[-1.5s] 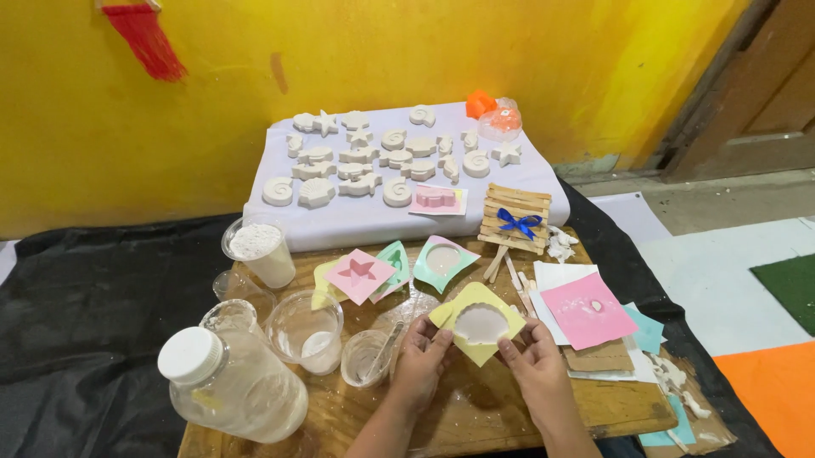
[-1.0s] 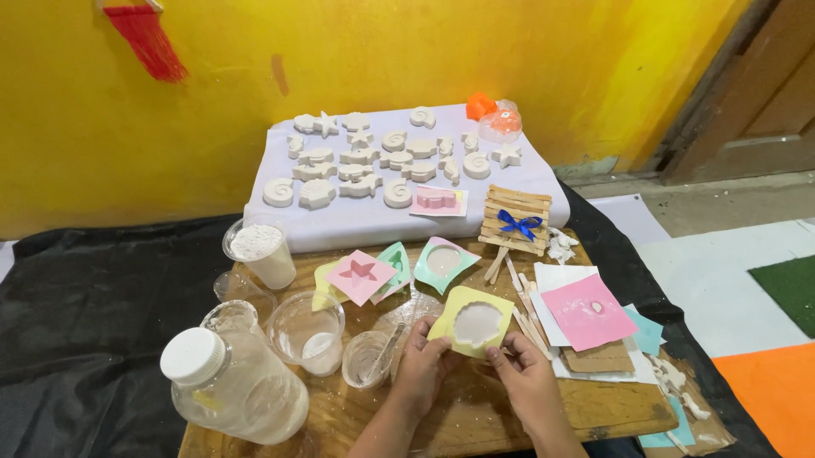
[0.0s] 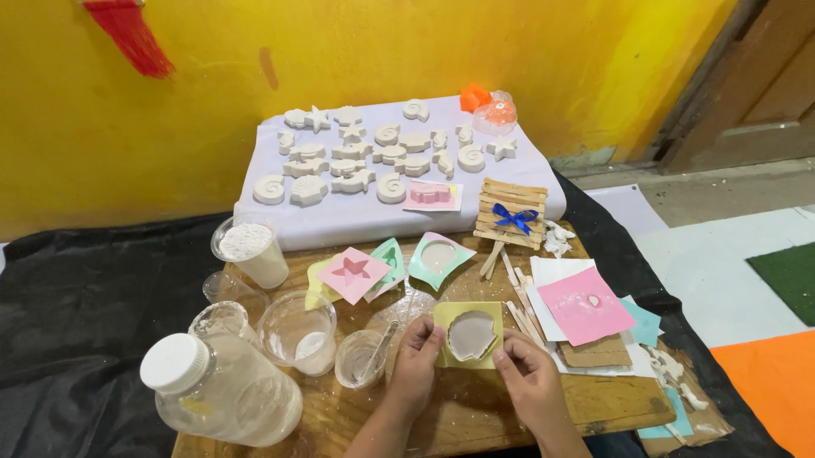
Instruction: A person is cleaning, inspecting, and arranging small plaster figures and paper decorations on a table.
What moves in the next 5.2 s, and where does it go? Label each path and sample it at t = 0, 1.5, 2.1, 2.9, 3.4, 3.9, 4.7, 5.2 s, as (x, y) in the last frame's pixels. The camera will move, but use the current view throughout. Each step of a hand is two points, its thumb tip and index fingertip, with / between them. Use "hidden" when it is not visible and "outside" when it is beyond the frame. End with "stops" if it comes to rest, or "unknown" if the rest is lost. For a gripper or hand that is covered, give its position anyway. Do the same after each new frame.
yellow silicone shell mold: (469, 335) (474, 350) (466, 346) (451, 317) (435, 318) (436, 317) (441, 315) (448, 317)
plaster scallop shell: (470, 335) (475, 351) (467, 347) (445, 330) (430, 339) (433, 340) (434, 335) (440, 333)
left hand: (441, 327)/(441, 342) (446, 333)/(450, 341) (440, 325)/(441, 334) (410, 324)/(441, 300) (404, 322)/(437, 294) (404, 322)/(438, 297) (435, 333)/(425, 296) (456, 349)/(433, 291)
right hand: (494, 351)/(496, 371) (509, 336)/(507, 343) (502, 332)/(498, 338) (469, 339)/(467, 343) (453, 339)/(451, 350) (456, 337)/(453, 343) (456, 341)/(453, 336) (469, 331)/(465, 335)

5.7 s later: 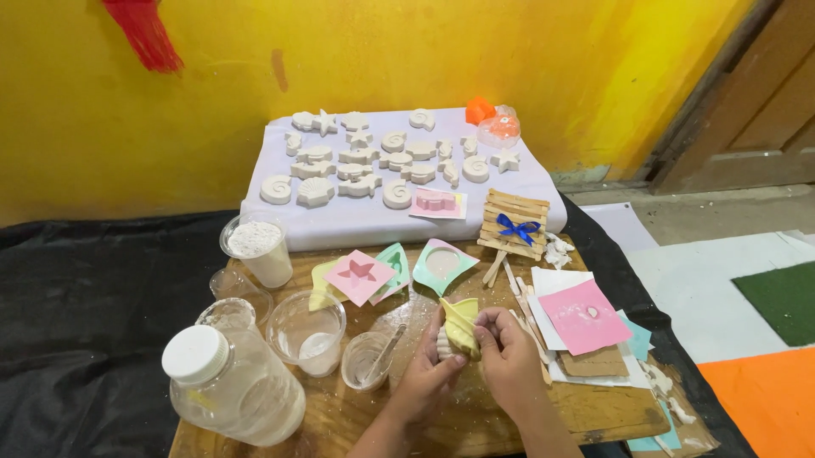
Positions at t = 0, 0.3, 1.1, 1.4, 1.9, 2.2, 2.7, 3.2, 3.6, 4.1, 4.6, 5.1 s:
yellow silicone shell mold: (460, 323) (465, 325) (521, 315) (526, 325) (496, 276) (441, 253) (330, 244) (338, 265) stops
plaster scallop shell: (446, 342) (447, 344) (455, 340) (457, 342) (457, 342) (456, 340) (444, 352) (455, 340) (461, 345) (466, 317) (455, 289) (460, 294)
left hand: (466, 359)/(445, 303) (461, 358)/(448, 308) (441, 347)/(448, 303) (441, 346)/(453, 301) (440, 349)/(452, 304) (440, 347)/(452, 304) (440, 342)/(439, 343) (425, 335)/(450, 308) (431, 337)/(449, 306) (426, 312)/(454, 289) (456, 295)/(457, 283) (457, 301)/(457, 284)
right hand: (478, 332)/(472, 332) (482, 321)/(476, 320) (548, 307)/(548, 298) (528, 326)/(529, 303) (518, 256)/(501, 260) (451, 234)/(454, 226) (360, 223)/(346, 226) (359, 277)/(363, 262) (488, 385)/(448, 305) (465, 340)/(453, 300) (450, 305)/(459, 269) (454, 312)/(462, 271)

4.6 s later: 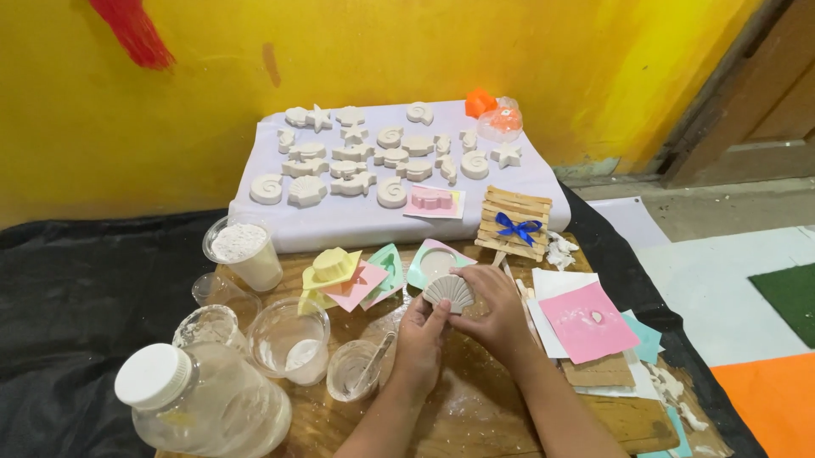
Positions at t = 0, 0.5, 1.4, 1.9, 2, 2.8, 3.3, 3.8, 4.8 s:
plaster scallop shell: (448, 294) (453, 300) (451, 295) (443, 292) (443, 291) (442, 291) (434, 289) (426, 298) (431, 298)
wooden craft stick: (507, 270) (507, 270) (507, 270) (507, 270) (507, 270) (526, 276) (496, 262) (463, 307) (460, 305)
left hand: (448, 301)/(451, 287) (450, 307)/(452, 289) (440, 304)/(448, 299) (430, 302)/(436, 293) (431, 302)/(437, 292) (431, 302)/(437, 287) (429, 303)/(431, 292) (431, 304)/(435, 297) (432, 302)/(436, 301)
right hand: (443, 312)/(453, 273) (446, 320)/(454, 276) (455, 330)/(464, 274) (555, 277)/(543, 269) (529, 284)/(522, 282) (543, 273)/(545, 286) (514, 276)/(516, 243) (474, 300)/(471, 302) (468, 300)/(464, 300)

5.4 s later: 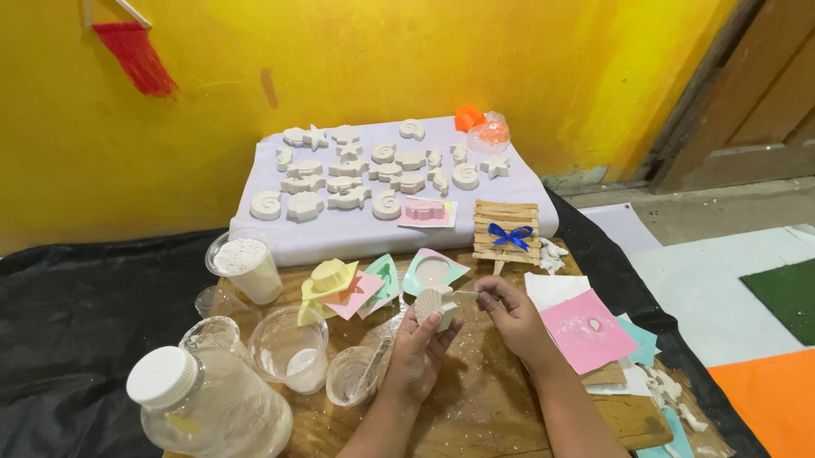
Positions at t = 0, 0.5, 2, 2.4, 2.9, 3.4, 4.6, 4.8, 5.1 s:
plaster scallop shell: (434, 308) (436, 310) (437, 309) (438, 310) (437, 310) (437, 311) (465, 319) (464, 318) (467, 308)
wooden craft stick: (463, 295) (465, 292) (470, 294) (469, 301) (471, 305) (474, 302) (497, 295) (496, 289) (504, 278)
left hand: (438, 314)/(436, 298) (439, 316)/(437, 299) (441, 317)/(439, 300) (442, 317)/(438, 300) (442, 318)/(438, 301) (442, 318)/(438, 301) (451, 317)/(457, 315) (441, 310)/(459, 312) (466, 329)/(458, 312)
right hand: (480, 294)/(474, 296) (478, 294)/(471, 296) (483, 292)/(476, 297) (479, 296)/(473, 297) (486, 293)/(481, 299) (491, 293)/(483, 298) (469, 309)/(471, 313) (471, 307)/(471, 311) (478, 296)/(473, 302)

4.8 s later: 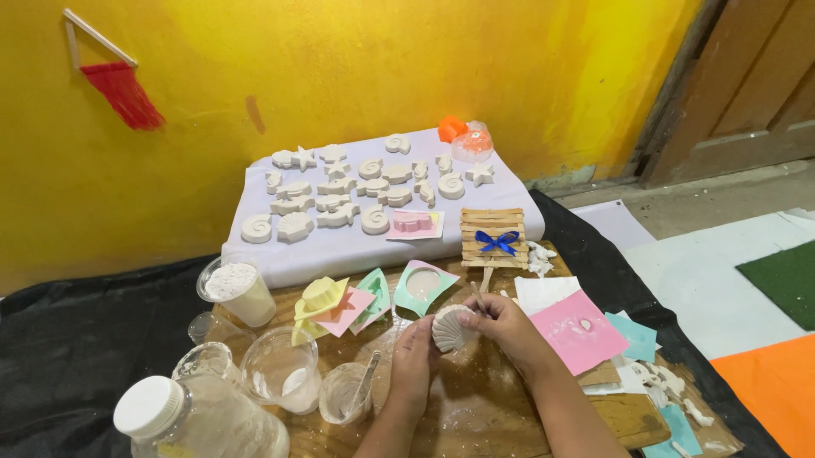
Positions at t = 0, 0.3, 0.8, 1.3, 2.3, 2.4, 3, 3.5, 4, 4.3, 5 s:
plaster scallop shell: (452, 328) (455, 318) (458, 319) (453, 317) (436, 325) (440, 325) (448, 327) (449, 334) (457, 327) (460, 318) (447, 321)
left hand: (429, 322)/(448, 322) (455, 338)/(448, 323) (451, 336)/(449, 322) (456, 340)/(442, 312) (425, 327)/(433, 318) (434, 328)/(436, 316) (449, 332)/(446, 318) (448, 332)/(447, 324) (426, 322)/(430, 319) (472, 352)/(457, 317) (450, 337)/(439, 318)
right hand: (457, 316)/(459, 320) (464, 305)/(460, 312) (462, 319)/(452, 315) (452, 326)/(453, 316) (487, 294)/(465, 313) (469, 324)/(451, 311) (454, 318)/(456, 321) (452, 321)/(455, 330) (457, 320)/(460, 323) (461, 307)/(470, 312) (477, 295)/(457, 324)

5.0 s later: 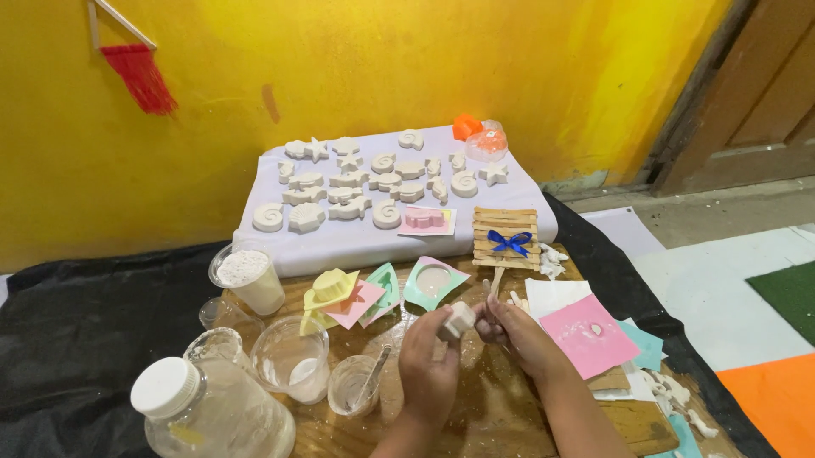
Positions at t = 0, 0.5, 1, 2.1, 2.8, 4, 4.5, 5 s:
plaster scallop shell: (458, 319) (437, 320) (437, 323) (444, 324) (452, 329) (455, 337) stops
wooden craft stick: (494, 290) (473, 306) (463, 312) (465, 312) stops
left hand: (460, 335)/(451, 316) (437, 320)/(438, 315) (444, 325)/(433, 315) (451, 327)/(440, 314) (459, 332)/(451, 319) (463, 343)/(453, 320) (465, 346)/(459, 328) (461, 345)/(458, 327)
right hand: (490, 294)/(468, 322) (490, 297)/(488, 310) stops

